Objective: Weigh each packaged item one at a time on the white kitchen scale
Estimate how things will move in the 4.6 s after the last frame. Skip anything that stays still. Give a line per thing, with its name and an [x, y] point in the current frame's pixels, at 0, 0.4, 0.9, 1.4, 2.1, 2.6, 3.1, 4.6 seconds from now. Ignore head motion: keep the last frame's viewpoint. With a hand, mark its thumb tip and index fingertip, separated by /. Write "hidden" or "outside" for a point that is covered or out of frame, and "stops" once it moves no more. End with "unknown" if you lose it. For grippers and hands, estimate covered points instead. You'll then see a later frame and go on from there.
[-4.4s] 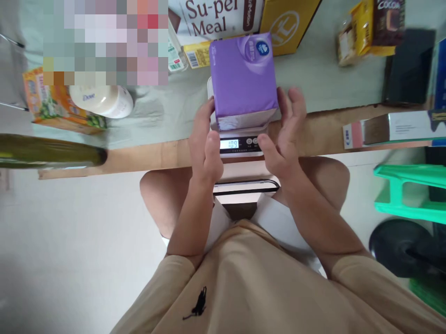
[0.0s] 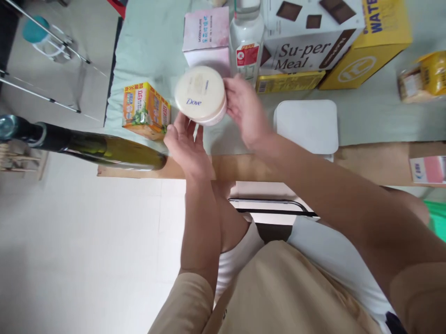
cream Dove jar: [202, 96] [339, 97] [335, 106] [333, 104] [333, 104] [333, 104] [332, 103] [417, 121]
left hand: [161, 122]/[189, 106] [297, 117]/[308, 104] [296, 111]/[307, 110] [262, 105]/[262, 120] [266, 113]/[266, 127] [266, 113]/[275, 128] [332, 137]/[309, 88] [405, 175]/[418, 102]
right hand: [248, 51]/[225, 85] [442, 75]/[354, 99] [440, 77]/[352, 106] outside/[394, 128] [434, 138]/[379, 139] [402, 134]/[374, 133] [339, 132]/[364, 98] outside/[417, 250]

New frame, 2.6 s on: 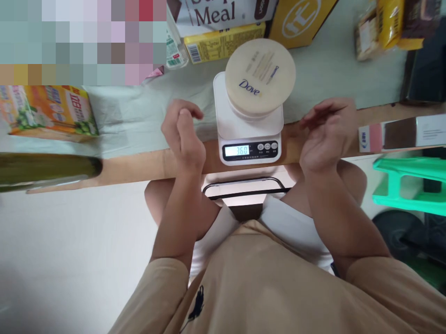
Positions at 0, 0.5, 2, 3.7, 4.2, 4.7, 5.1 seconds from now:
cream Dove jar: [259, 79] [260, 78] [349, 94] [365, 132] stops
dark green glass bottle: [45, 170] [45, 170] [45, 170] [45, 170] outside outside [299, 23]
left hand: [179, 101]/[203, 117] [261, 123]/[228, 58] [339, 157]/[347, 69] unknown
right hand: [334, 112]/[313, 111] [274, 114]/[294, 68] [344, 274]/[327, 242] [233, 204]/[226, 196] [36, 190]/[25, 157] [36, 198]/[9, 120] [261, 121]/[274, 31]

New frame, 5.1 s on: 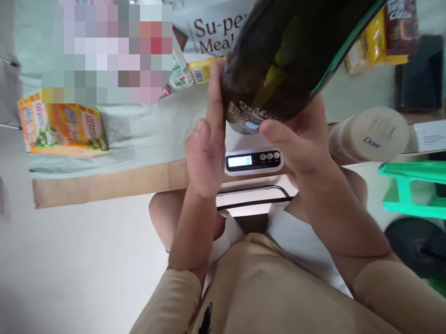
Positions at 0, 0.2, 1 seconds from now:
dark green glass bottle: [293, 51] [298, 51] [285, 67]
left hand: [205, 111]/[252, 65] [212, 88]/[266, 66] [155, 111]/[179, 122]
right hand: [264, 134]/[270, 57] [279, 130]/[286, 43] [341, 130]/[339, 63]

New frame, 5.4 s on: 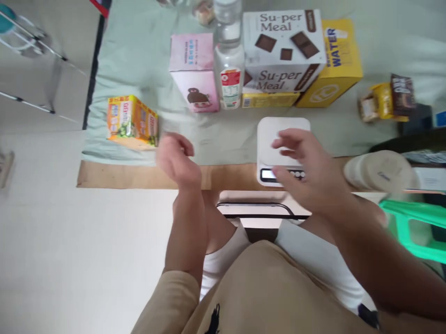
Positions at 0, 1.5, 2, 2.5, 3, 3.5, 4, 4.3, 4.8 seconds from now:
orange laundry soap pack: [132, 122] hidden [313, 122] [304, 122] stops

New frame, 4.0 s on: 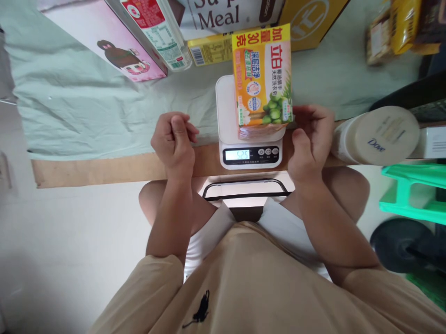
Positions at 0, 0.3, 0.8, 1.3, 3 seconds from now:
orange laundry soap pack: [262, 80] [262, 80] [262, 80] [262, 80] outside
left hand: [173, 112]/[189, 123] [194, 114]/[189, 110] [185, 114]/[190, 105] [165, 122]/[201, 131] [151, 117]/[181, 124]
right hand: [295, 131]/[299, 111] [295, 130]/[298, 111] [293, 131]/[298, 109] [316, 120]/[349, 63] unknown

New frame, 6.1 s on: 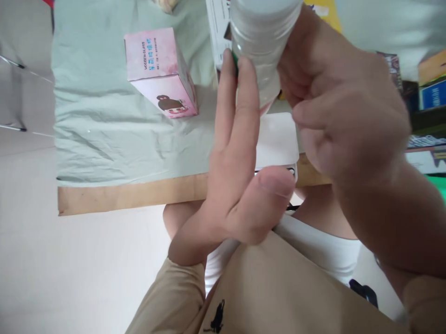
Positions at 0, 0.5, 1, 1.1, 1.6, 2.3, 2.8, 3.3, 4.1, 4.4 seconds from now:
clear bottle with red label: [261, 51] [321, 78] [314, 88] [293, 106] [293, 106] [293, 106] [293, 106] [293, 106] [289, 98] [273, 74]
left hand: [306, 168]/[272, 29] [279, 219]/[366, 83] [294, 164]/[330, 94] [291, 149]/[307, 110] [251, 144]/[223, 166] [266, 159]/[233, 168] [260, 144]/[235, 159] [241, 138]/[235, 137] [289, 151]/[277, 101] [287, 143]/[279, 102]

